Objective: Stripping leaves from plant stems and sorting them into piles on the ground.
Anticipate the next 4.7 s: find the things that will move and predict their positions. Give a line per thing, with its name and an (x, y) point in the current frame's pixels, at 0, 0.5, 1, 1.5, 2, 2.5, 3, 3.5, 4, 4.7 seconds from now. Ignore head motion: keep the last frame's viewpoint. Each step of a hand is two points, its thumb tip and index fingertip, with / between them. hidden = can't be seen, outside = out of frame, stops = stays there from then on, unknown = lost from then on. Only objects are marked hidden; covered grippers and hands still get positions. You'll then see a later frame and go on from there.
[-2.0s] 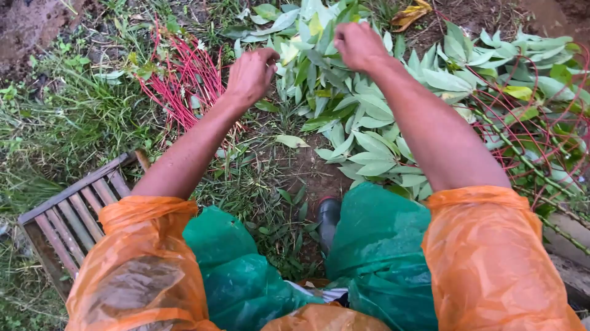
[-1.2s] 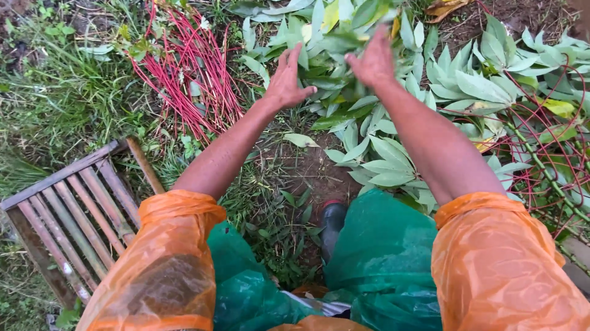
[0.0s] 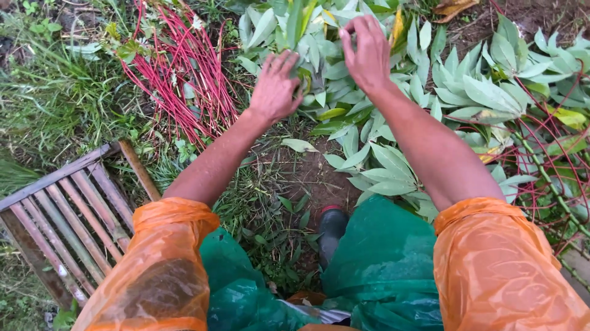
broad yellow leaf cluster: (324, 18) (339, 3) (331, 8) outside outside outside outside outside outside outside
narrow yellow leaf: (397, 26) (397, 26) (397, 26) (397, 26) (397, 26) (397, 26) (391, 15) outside outside outside
left hand: (305, 93)/(292, 95) (311, 87)/(301, 68) (296, 43)/(292, 9) (278, 4)/outside outside (296, 2)/outside (293, 7)/outside (299, 6)/outside outside (326, 14)/outside
right hand: (344, 31)/(347, 33) (346, 6)/outside outside outside (391, 17)/(404, 12) outside (386, 29)/(396, 9) outside outside outside

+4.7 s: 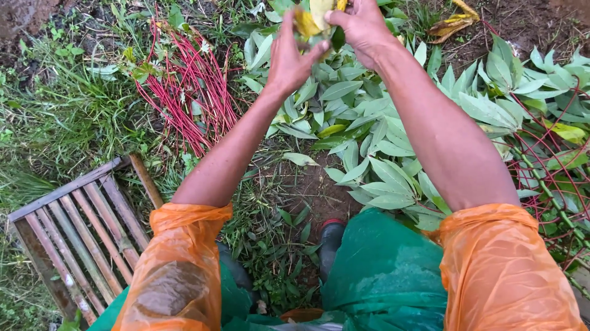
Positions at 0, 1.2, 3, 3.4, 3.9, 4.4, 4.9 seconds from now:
broad yellow leaf cluster: (316, 16) (343, 3) hidden outside stops
narrow yellow leaf: (339, 9) (352, 31) hidden hidden hidden hidden hidden
green leaf sprig: hidden (291, 12) (291, 12) (291, 12) (292, 11) (300, 38) (308, 49)
left hand: (327, 41)/(305, 10) (285, 76)/(288, 81) (271, 40)/(276, 37) (280, 38)/(279, 32) (297, 33)/(299, 25) (288, 58)/(291, 50) (299, 60)/(301, 52)
right hand: (325, 19)/(327, 5) (349, 1)/outside unknown

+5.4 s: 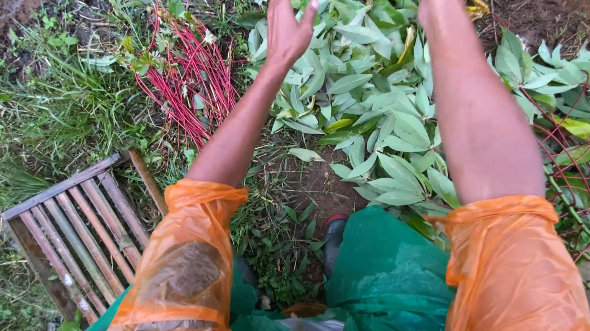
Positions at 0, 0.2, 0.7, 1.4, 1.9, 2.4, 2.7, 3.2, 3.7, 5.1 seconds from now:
dark wilted leaf sprig: hidden hidden (323, 83) (318, 56) (274, 61) (246, 68) (227, 68) (177, 44) stops
yellow-green leaf: hidden hidden hidden (313, 99) (313, 99) (313, 99) (313, 99) (313, 99) (313, 99) (300, 75)
left hand: (313, 6)/outside (306, 49)/(303, 60) (300, 85)/(297, 89) (314, 71)/(306, 42) (269, 64)/(265, 64) (248, 82)/(248, 80) (234, 82)/(231, 81) (187, 96)/(187, 91) (198, 88)/(203, 78) (281, 90)/(281, 70)
right hand: outside/(382, 0) (376, 0)/(375, 2) (323, 80)/(336, 71) (324, 52)/(326, 53) (275, 70)/(278, 63) (323, 52)/(319, 25) (225, 78)/(224, 68) (183, 42)/(182, 40) (188, 89)/(186, 79) (323, 71)/(321, 72)

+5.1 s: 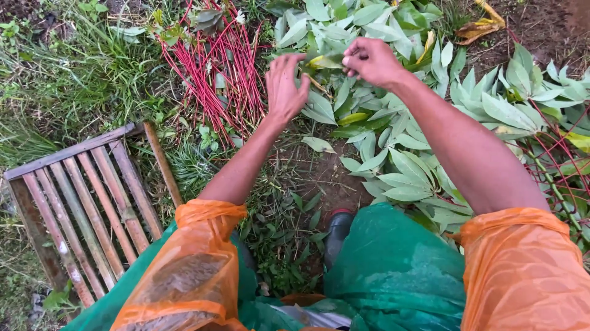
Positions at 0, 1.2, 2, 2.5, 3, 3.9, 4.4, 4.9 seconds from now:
yellow-green leaf: (324, 63) (326, 35) (339, 25) hidden hidden hidden hidden hidden
withered yellow leaf: (427, 48) (427, 48) (427, 48) (427, 48) (429, 45) (423, 55) (395, 7) (374, 8)
left hand: (303, 77)/(305, 58) (308, 58)/(309, 60) (330, 30)/(328, 33) (359, 63)/(363, 53) (367, 83)/(368, 63) (357, 84)/(361, 63) (375, 36)/(365, 20) (363, 33)/(354, 15)
right hand: (347, 62)/(345, 62) (350, 45)/(346, 40) (345, 31)/(344, 27) unknown

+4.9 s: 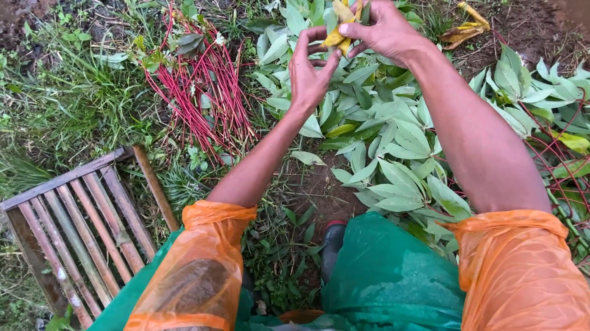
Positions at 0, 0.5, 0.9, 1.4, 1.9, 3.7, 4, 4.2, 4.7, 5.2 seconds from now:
small yellow leaf: hidden hidden hidden hidden hidden hidden hidden hidden (340, 69) (328, 61)
left hand: (338, 51)/(327, 33) (304, 65)/(306, 68) (303, 86)/(303, 76) (295, 76)/(298, 58) (296, 90)/(282, 49) (295, 79)/(291, 54) (295, 87)/(291, 71) (315, 122)/(307, 104) (313, 88)/(312, 74) (316, 69)/(317, 59)
right hand: (340, 32)/(343, 25) (352, 30)/(349, 29) (395, 12)/(388, 6) (346, 52)/(345, 44) (383, 33)/(383, 24) unknown

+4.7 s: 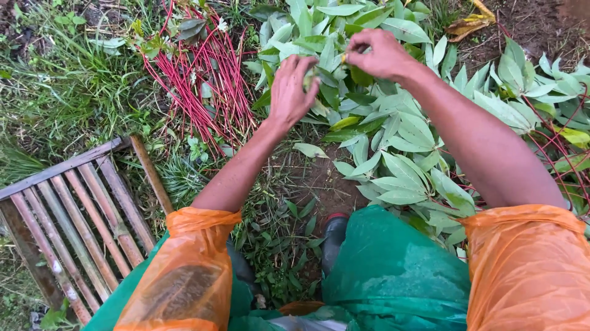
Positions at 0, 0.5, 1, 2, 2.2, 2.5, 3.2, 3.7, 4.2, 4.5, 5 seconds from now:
small yellow leaf: (345, 58) (334, 50) (320, 38) hidden hidden hidden hidden hidden hidden hidden hidden
pale yellow-green leaf: (319, 108) (319, 108) (319, 108) (316, 105) (313, 65) (307, 43) (303, 37) (310, 26) (308, 43) (316, 31) outside
left hand: (316, 78)/(316, 63) (321, 58)/(322, 47) (314, 38)/(310, 34) (305, 94)/(306, 93) (308, 75)/(307, 73) (307, 55)/(301, 55) (302, 44)/(298, 42) (311, 37)/(305, 33) (309, 43)/(306, 41) (313, 31)/(309, 27) (312, 14)/(304, 6)
right hand: (347, 60)/(348, 61) (340, 58)/(339, 60) (328, 55)/(329, 53) (339, 59)/(336, 54) (326, 62)/(324, 60) (316, 51)/(319, 53) (354, 59)/(361, 61) (328, 32)/(330, 32) outside outside (343, 4)/(344, 4)

